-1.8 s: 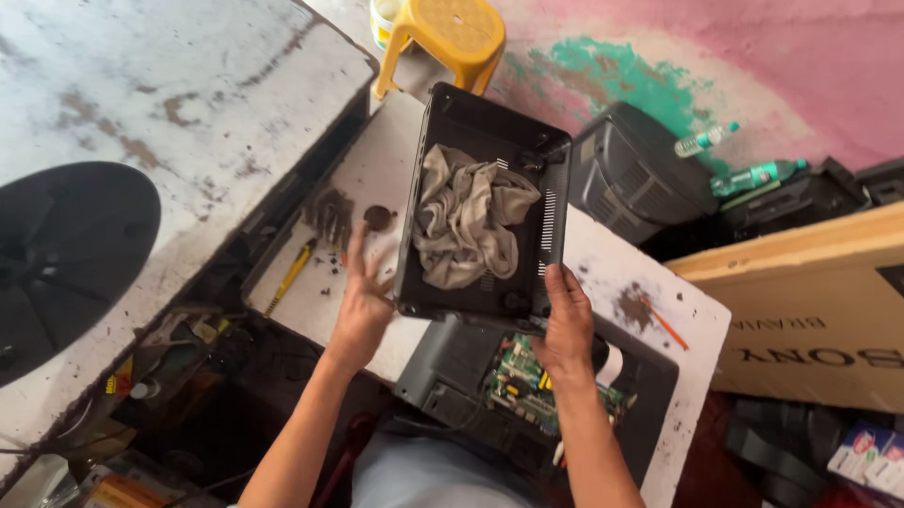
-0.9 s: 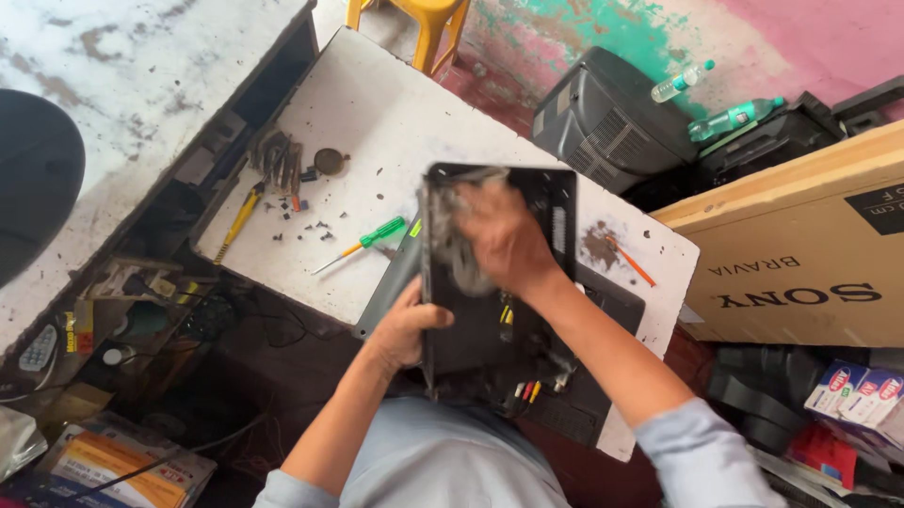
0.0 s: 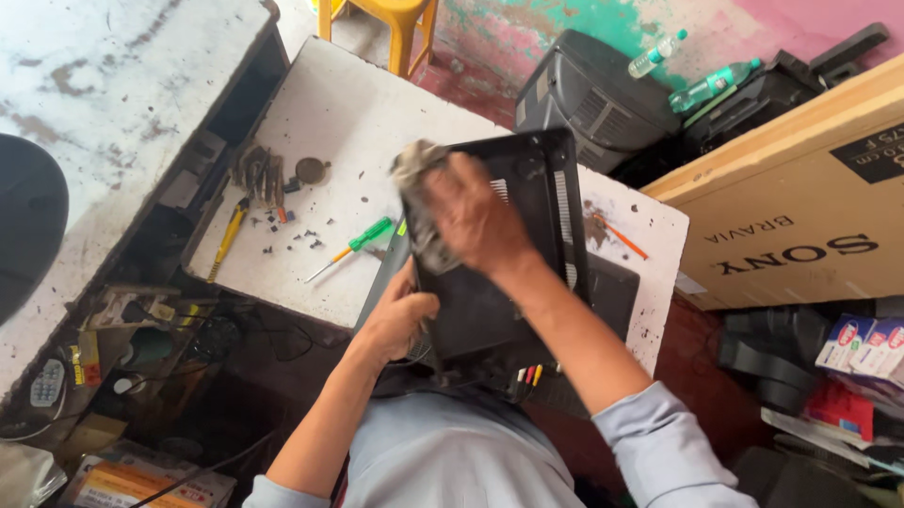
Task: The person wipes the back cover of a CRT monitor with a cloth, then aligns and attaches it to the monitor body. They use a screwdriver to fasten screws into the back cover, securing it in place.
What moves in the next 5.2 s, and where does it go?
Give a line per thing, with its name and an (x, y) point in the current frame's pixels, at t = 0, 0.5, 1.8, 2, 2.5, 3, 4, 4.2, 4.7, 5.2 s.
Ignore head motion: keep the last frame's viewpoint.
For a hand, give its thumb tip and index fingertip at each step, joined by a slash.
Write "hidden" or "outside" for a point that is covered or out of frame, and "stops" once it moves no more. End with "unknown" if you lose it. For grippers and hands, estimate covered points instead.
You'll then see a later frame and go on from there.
black plastic back cover: (497, 251) (497, 173) (831, 332) (837, 337) (662, 271) (644, 256) (662, 300) (695, 285) (698, 282) (683, 289)
grey-beige cloth: (424, 198) (487, 284) (817, 344) (819, 333) (826, 292) (664, 320) (767, 211) (712, 258) (769, 268) (769, 268)
left hand: (434, 303)/(444, 256) (476, 244)/(459, 205) (757, 391)/(729, 341) (745, 393)/(738, 345) (631, 336)/(603, 287) (642, 333)/(588, 290) (709, 354)/(646, 331) (742, 341)/(671, 323) (749, 349)/(694, 332) (741, 328)/(671, 327)
right hand: (431, 199)/(426, 181) (508, 287)/(493, 275) (797, 320)/(796, 317) (797, 331)/(798, 334) (850, 323)/(860, 285) (680, 365)/(670, 366) (794, 205)/(782, 193) (738, 256)/(725, 242) (793, 319)/(803, 281) (757, 298)/(751, 289)

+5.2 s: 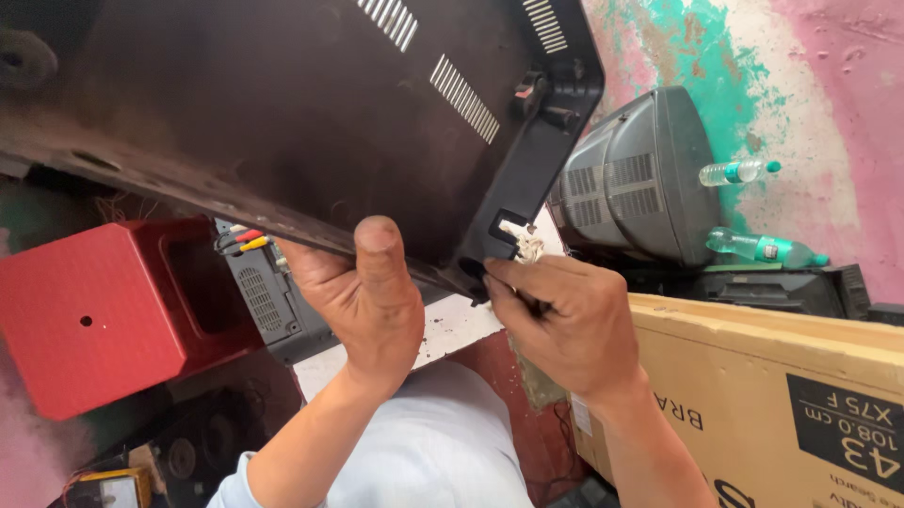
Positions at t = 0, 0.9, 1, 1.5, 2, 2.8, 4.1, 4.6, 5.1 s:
black plastic back cover: (346, 106) (312, 124) (325, 127) (381, 149) (412, 142) (423, 217) (100, 159) (470, 197) (540, 265)
grey-beige cloth: (528, 247) (497, 256) (500, 252) (546, 210) (637, 127) (466, 119) (530, 273) hidden hidden
red, white and yellow RCA plugs: (250, 237) (250, 237) (250, 237) (250, 237) (250, 237) (250, 237) (250, 237) (250, 237) (247, 212)
left hand: (377, 221)/(320, 175) (253, 194)/(283, 176) (269, 194)/(297, 184) (359, 164)/(344, 154) (383, 149)/(366, 144) (397, 210)/(384, 175) outside (323, 249)/(336, 222) (238, 202)/(228, 198)
right hand: (497, 282)/(496, 262) (484, 279)/(503, 238) (491, 273)/(496, 239) (741, 179)/(758, 143) (618, 136)/(605, 121) (470, 145)/(442, 101) (545, 273)/(552, 267) (492, 300)/(493, 265) (505, 356)/(526, 320)

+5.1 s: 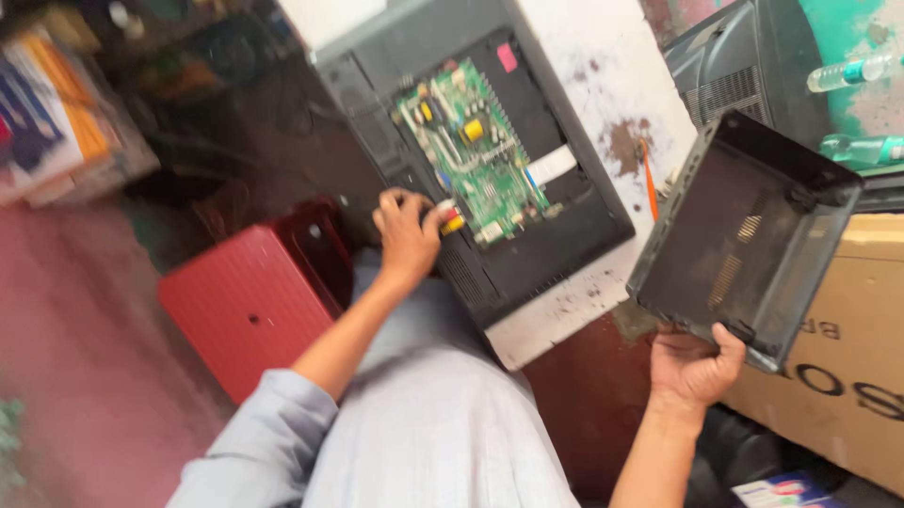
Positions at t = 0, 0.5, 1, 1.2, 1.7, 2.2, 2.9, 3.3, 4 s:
black plastic back cover: (746, 240) (714, 250) (710, 270) (705, 267) (698, 258) (735, 232) (483, 98) (507, 102) (583, 70)
red, white and yellow RCA plugs: (449, 216) (440, 216) (440, 215) (436, 212) (429, 216) (338, 199) hidden hidden hidden
left hand: (441, 208)/(430, 205) (426, 212)/(417, 221) (442, 215)/(426, 216) (432, 209)/(419, 213) (434, 223)/(419, 217) (344, 201)/(310, 184) (396, 28)/(426, 25) (453, 27)/(458, 29) (478, 192)/(491, 173)
right hand: (719, 326)/(728, 292) (674, 338)/(693, 304) (680, 351)/(691, 319) (679, 350)/(690, 314) (676, 338)/(681, 305) (686, 324)/(701, 294) (534, 203)/(564, 154) (515, 212)/(573, 175) (574, 222)/(528, 185)

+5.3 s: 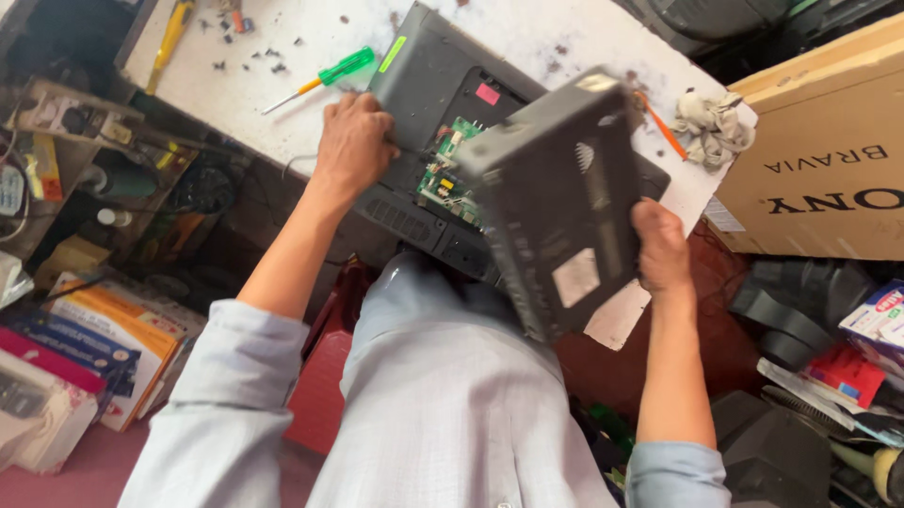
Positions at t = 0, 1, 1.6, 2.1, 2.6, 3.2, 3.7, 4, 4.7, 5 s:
black plastic back cover: (558, 205) (529, 189) (530, 181) (530, 178) (533, 182) (530, 179) (518, 174) (516, 172) (527, 179) (533, 181)
thin black power cord: (299, 159) (305, 179) (317, 167) (317, 164) (321, 158) (321, 160) (319, 163) (321, 178) hidden hidden
left hand: (395, 151)/(390, 131) (414, 163)/(417, 155) (413, 170)/(421, 161) (413, 171)/(425, 163) (418, 169)/(432, 163) (424, 171)/(431, 165) (440, 175)/(432, 167) (449, 185)/(428, 165) (450, 177)/(432, 159) (460, 182)/(435, 162)
right hand: (641, 205)/(628, 198) (586, 162)/(590, 143) (577, 147)/(579, 128) (587, 151)/(590, 123) (587, 156)/(592, 130) (586, 152)/(591, 131) (577, 159)/(585, 134) (572, 157)/(580, 135) (587, 157)/(608, 136) (604, 223)/(609, 224)

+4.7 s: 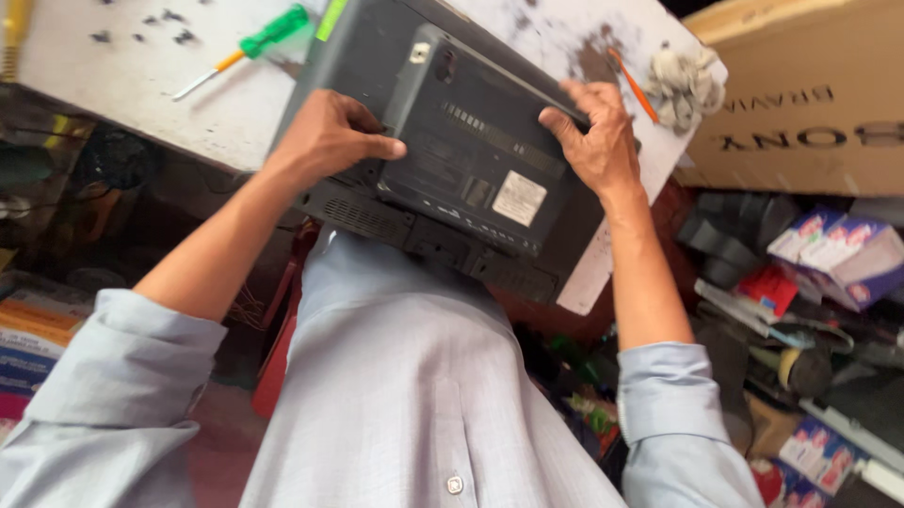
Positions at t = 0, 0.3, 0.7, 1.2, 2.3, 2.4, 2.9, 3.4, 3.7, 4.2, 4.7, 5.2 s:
black plastic back cover: (483, 144) (490, 146) (499, 140) (498, 137) (499, 140) (500, 138) (490, 130) (491, 124) (488, 121) (486, 119) (499, 138) (494, 131)
black speaker module with grille: (514, 275) (514, 275) (514, 275) (514, 275) (514, 275) (514, 275) (514, 275) (514, 275) (516, 254) (508, 269) stops
left hand: (396, 152)/(372, 127) (408, 156)/(376, 131) (405, 160)/(378, 119) (399, 163)/(377, 124) (399, 155)/(380, 113) (401, 156)/(380, 112) (397, 150)/(375, 108) (399, 149)/(372, 110) (396, 141)/(373, 106) (396, 136)/(374, 106) (398, 149)/(377, 108) (396, 151)/(370, 113)
right hand: (547, 115)/(568, 85) (569, 186)/(572, 183) (546, 206)/(569, 187) (541, 205)/(565, 186) (540, 208)/(562, 191) (542, 209)/(564, 191) (542, 201)/(558, 179) (541, 212)/(576, 180) (506, 275)/(546, 240) (503, 285)/(535, 255) (547, 212)/(554, 194) (532, 210)/(547, 197)

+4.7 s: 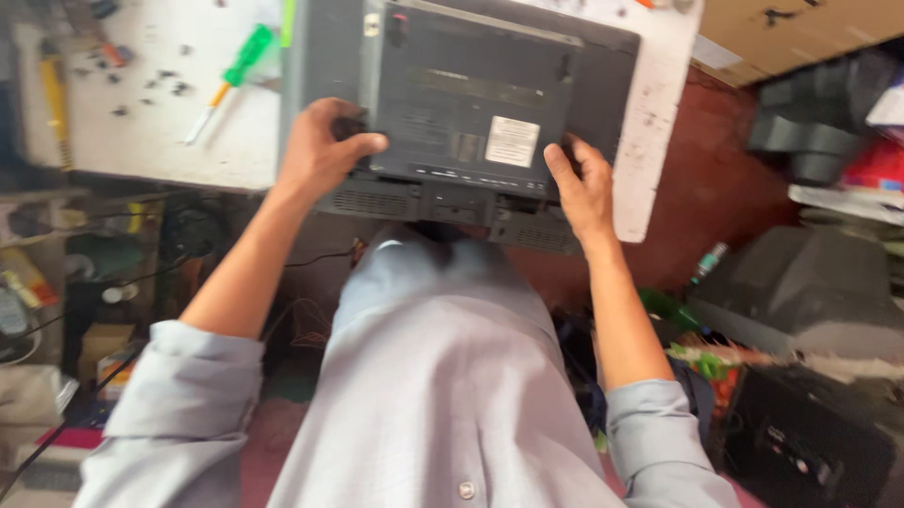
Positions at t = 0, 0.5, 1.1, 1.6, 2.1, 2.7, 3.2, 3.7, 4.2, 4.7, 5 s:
black plastic back cover: (473, 99) (468, 95) (466, 95) (467, 94) (460, 84) (455, 103) (455, 92) (453, 94) (454, 84) (455, 89) (460, 94)
black speaker module with grille: (534, 231) (534, 231) (534, 231) (534, 231) (534, 231) (534, 231) (534, 231) (534, 231) (517, 221) (513, 220) (519, 232)
left hand: (384, 143)/(356, 114) (381, 144)/(351, 120) (386, 140)/(359, 122) (385, 138)/(361, 122) (378, 128)/(347, 105) (367, 129)/(348, 116) (365, 115)/(343, 100) (370, 115)/(340, 103) (366, 107)/(340, 99) (367, 105)/(340, 103) (373, 112)/(344, 105)
right hand: (545, 154)/(549, 135) (533, 159)/(548, 143) (543, 149)/(551, 134) (540, 151)/(552, 134) (544, 142)/(556, 123) (545, 142)/(548, 131) (545, 135)/(548, 130) (545, 131)/(550, 125) (525, 202)/(542, 197) (523, 198)/(525, 196) (556, 197)/(559, 191)

